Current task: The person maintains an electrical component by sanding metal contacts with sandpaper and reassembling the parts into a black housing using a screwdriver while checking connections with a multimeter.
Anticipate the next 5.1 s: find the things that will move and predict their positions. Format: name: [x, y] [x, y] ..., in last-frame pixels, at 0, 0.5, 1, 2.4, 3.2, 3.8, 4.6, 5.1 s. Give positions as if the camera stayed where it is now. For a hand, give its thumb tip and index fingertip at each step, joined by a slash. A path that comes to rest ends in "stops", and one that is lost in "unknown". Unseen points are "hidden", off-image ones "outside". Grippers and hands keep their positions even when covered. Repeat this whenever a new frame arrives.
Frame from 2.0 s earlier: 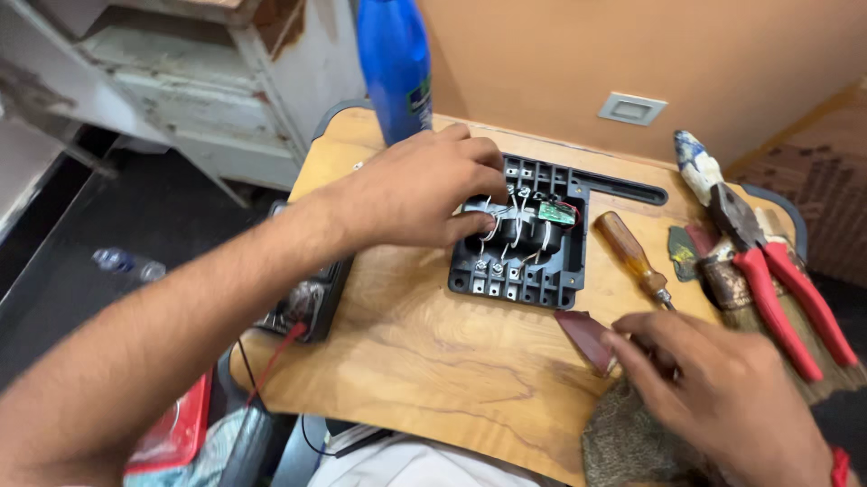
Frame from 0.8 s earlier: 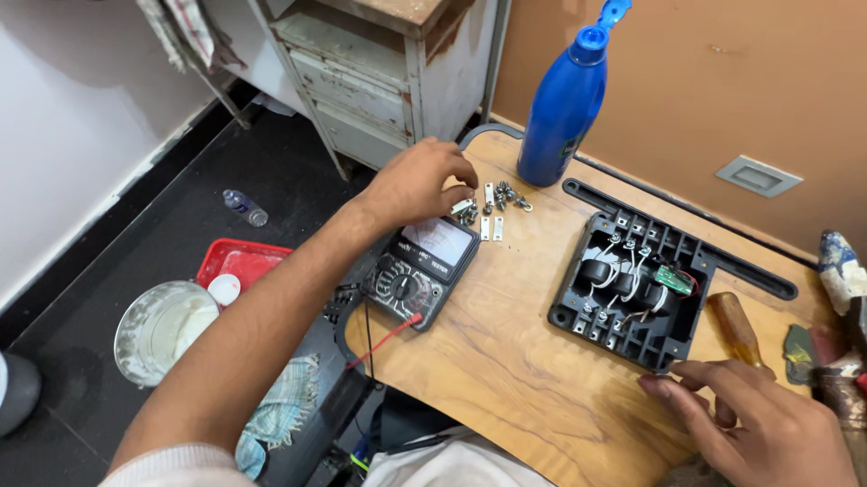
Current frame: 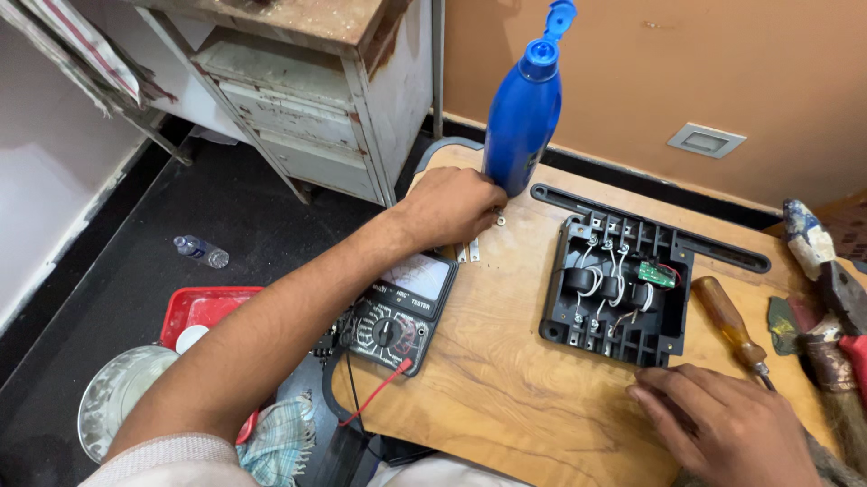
gray-brown cloth rag: [826, 463] [826, 463] [826, 463] [826, 463] [826, 463] outside outside outside
small silver screw: hidden [581, 352] [600, 408] [736, 463] outside outside hidden hidden
small square metal nut: hidden [592, 359] [612, 416] [622, 427] [610, 413] [602, 403] stops
left hand: [491, 217]/[491, 212] [571, 380]/[579, 346] [596, 433]/[614, 401] [620, 426]/[616, 421] [670, 475]/[660, 437] outside outside outside
right hand: [643, 399]/[653, 383] [619, 384]/[609, 358] [624, 427]/[613, 400] [744, 479]/[756, 460] outside outside outside outside

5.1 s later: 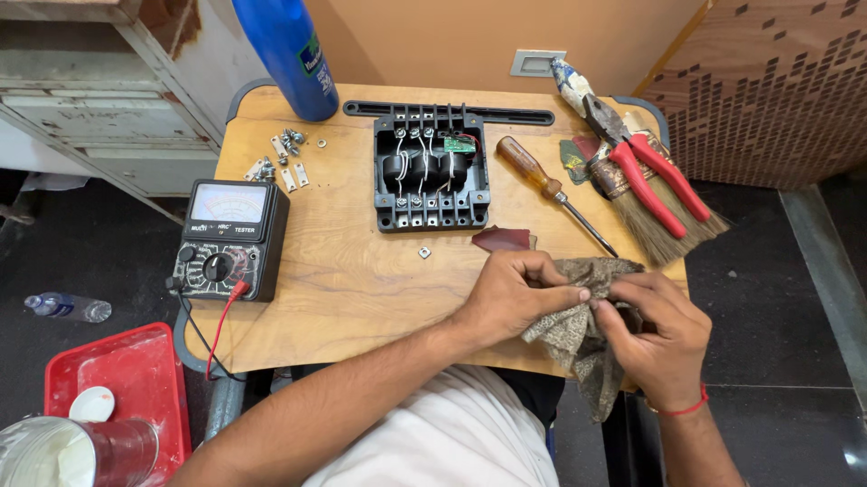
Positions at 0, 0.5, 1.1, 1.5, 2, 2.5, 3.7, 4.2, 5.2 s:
dark red sandpaper piece: [504, 239] [504, 239] [504, 239] [504, 239] [504, 239] [504, 239] [502, 243] [510, 257] [464, 293]
gray-brown cloth rag: [585, 318] [583, 321] [568, 320] [567, 308] [584, 308] [576, 302] [464, 312] stops
small silver screw: hidden [615, 295] [580, 289] hidden hidden hidden hidden hidden [447, 280]
left hand: [580, 296]/[564, 299] [567, 292]/[561, 282] [561, 296]/[559, 283] [548, 291]/[558, 271] [560, 300]/[566, 297] [553, 304]/[547, 300] [446, 285]/[455, 278] [430, 283]/[435, 274] [440, 285]/[441, 271]
right hand: [597, 301]/[611, 285] [615, 302]/[623, 280] [582, 299]/[582, 278] [576, 297]/[569, 276] [573, 299]/[602, 280] [566, 311]/[597, 311] [509, 254]/[521, 220] [532, 256]/[529, 252] [467, 284]/[477, 269]

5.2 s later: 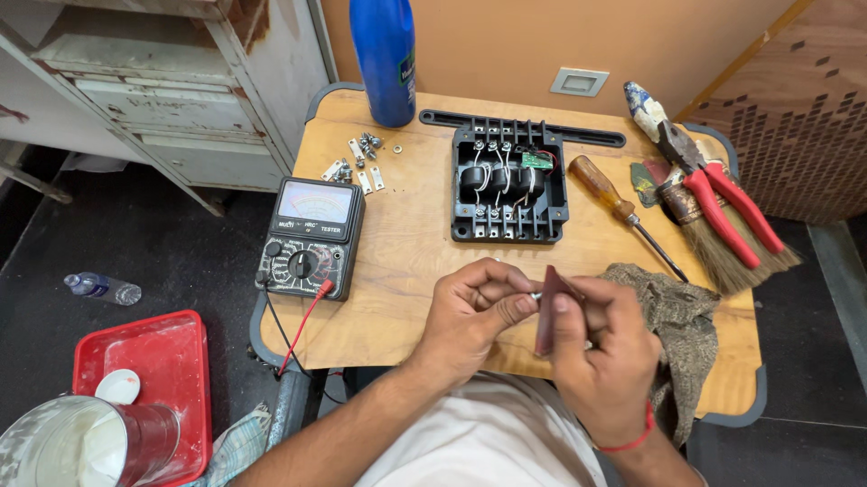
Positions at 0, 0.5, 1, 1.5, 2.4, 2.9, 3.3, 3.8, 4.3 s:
dark red sandpaper piece: [549, 308] [550, 296] [555, 283] [567, 265] [590, 286] [585, 282] [576, 312] [574, 274] [551, 310]
small silver screw: [535, 295] [539, 280] [547, 280] [555, 284] [562, 301] [558, 298] [556, 299] [561, 299] [550, 284]
left hand: [528, 299]/[528, 285] [534, 284]/[529, 280] [541, 290]/[540, 287] [549, 292]/[547, 288] [549, 305]/[554, 292] [550, 305]/[552, 297] [540, 303]/[544, 297] [558, 304]/[562, 296] [544, 287]/[550, 283]
right hand: [562, 301]/[574, 287] [568, 277]/[573, 270] [564, 267]/[575, 261] [572, 260]/[584, 253] [567, 299]/[576, 286] [566, 305]/[575, 298] [591, 303]/[592, 269] [579, 264]/[582, 241] [566, 273]/[563, 250]

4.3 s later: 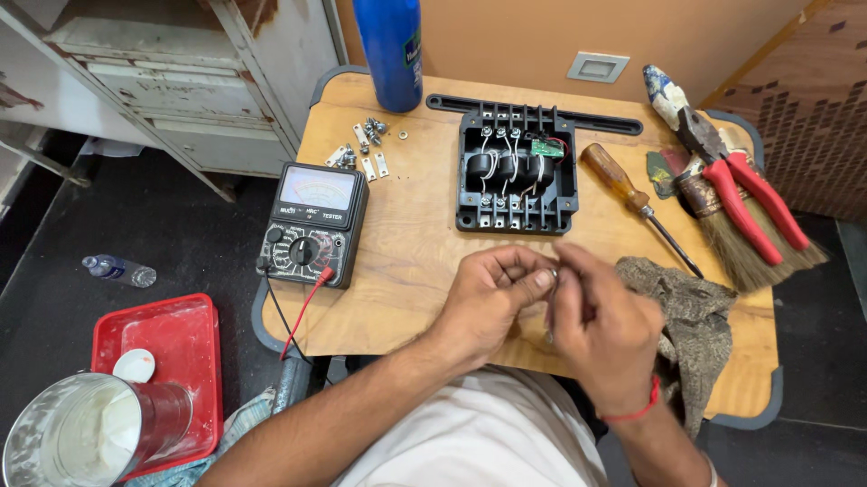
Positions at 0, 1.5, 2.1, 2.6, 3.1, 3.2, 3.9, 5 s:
dark red sandpaper piece: [554, 300] [554, 261] [582, 242] [582, 288] [584, 277] [581, 276] [574, 262] [588, 268]
small silver screw: [554, 273] hidden [572, 317] [569, 296] [565, 288] [564, 289] [555, 291] [565, 284]
left hand: [548, 276]/[554, 273] [537, 281]/[540, 282] [563, 315]/[566, 315] [558, 305]/[562, 294] [546, 290]/[557, 285] [547, 290]/[556, 283] [551, 290]/[553, 287] [552, 287]/[562, 281]
right hand: [570, 262]/[568, 238] [566, 255]/[556, 230] [593, 225]/[587, 209] [583, 299]/[584, 282] [575, 292]/[583, 276] [577, 291]/[584, 276] [571, 268]/[568, 256] [567, 293]/[579, 276]

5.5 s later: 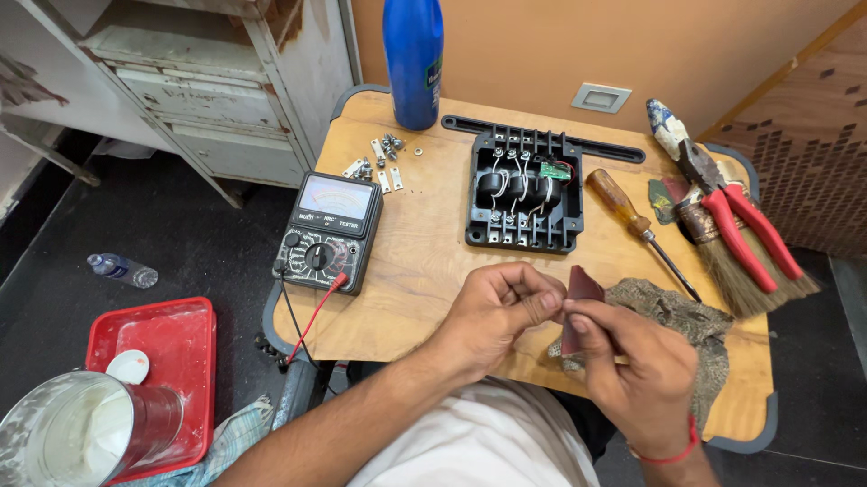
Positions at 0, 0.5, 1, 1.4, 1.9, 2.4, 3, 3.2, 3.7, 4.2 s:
dark red sandpaper piece: [580, 298] [598, 299] [594, 300] [629, 288] [604, 305] [586, 307] [613, 269] [595, 303] [598, 282] [626, 245]
small silver screw: [572, 310] [570, 315] [573, 317] [576, 318] [576, 321] [581, 316] [588, 310] [579, 284] [574, 295] [570, 307]
left hand: [555, 298]/[555, 297] [559, 310]/[557, 311] [570, 313]/[569, 308] [568, 324]/[559, 321] [567, 331]/[570, 311] [564, 312]/[574, 301] [560, 310]/[577, 304] [562, 283]/[568, 275] [567, 307]/[577, 303] [552, 310]/[563, 301]
right hand: [581, 312]/[578, 300] [596, 308]/[597, 298] [591, 308]/[595, 297] [629, 307]/[624, 296] [587, 324]/[597, 309] [605, 316]/[594, 293] [611, 285]/[611, 260] [604, 306]/[605, 278] [604, 296]/[601, 269] [633, 252]/[627, 233]

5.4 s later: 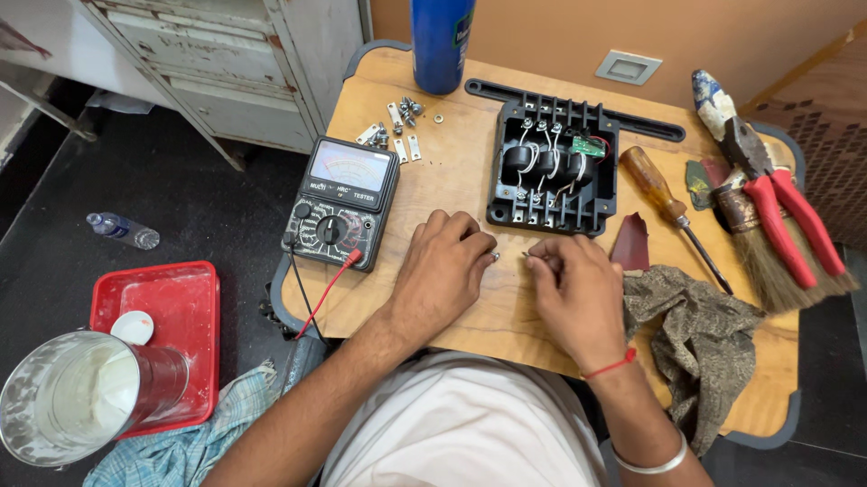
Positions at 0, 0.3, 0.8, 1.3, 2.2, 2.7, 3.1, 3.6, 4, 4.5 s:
dark red sandpaper piece: [631, 245] [631, 245] [631, 245] [631, 245] [668, 266] [634, 300] [636, 292] [630, 271] [618, 288] [610, 292]
small silver screw: [496, 256] [524, 267] [549, 274] hidden hidden hidden hidden hidden hidden hidden
small square metal nut: [526, 254] [574, 266] [637, 275] [602, 274] [592, 273] [606, 279] [607, 286] [610, 292] [595, 287] [585, 294]
left hand: [490, 258]/[491, 248] [516, 272]/[519, 265] [531, 276]/[551, 265] [592, 290]/[591, 276] [583, 288]/[583, 284] [593, 288]/[601, 281] [595, 291]/[600, 288] [597, 294]/[603, 296] [584, 291]/[594, 289] [574, 297]/[583, 297]
right hand: [533, 262]/[539, 256] [592, 272]/[583, 268] [658, 286]/[648, 278] [623, 285]/[610, 278] [676, 261]/[677, 238] [623, 276]/[642, 264] [629, 273]/[647, 263] [636, 272]/[653, 264] [625, 268]/[643, 263] [616, 269]/[634, 263]

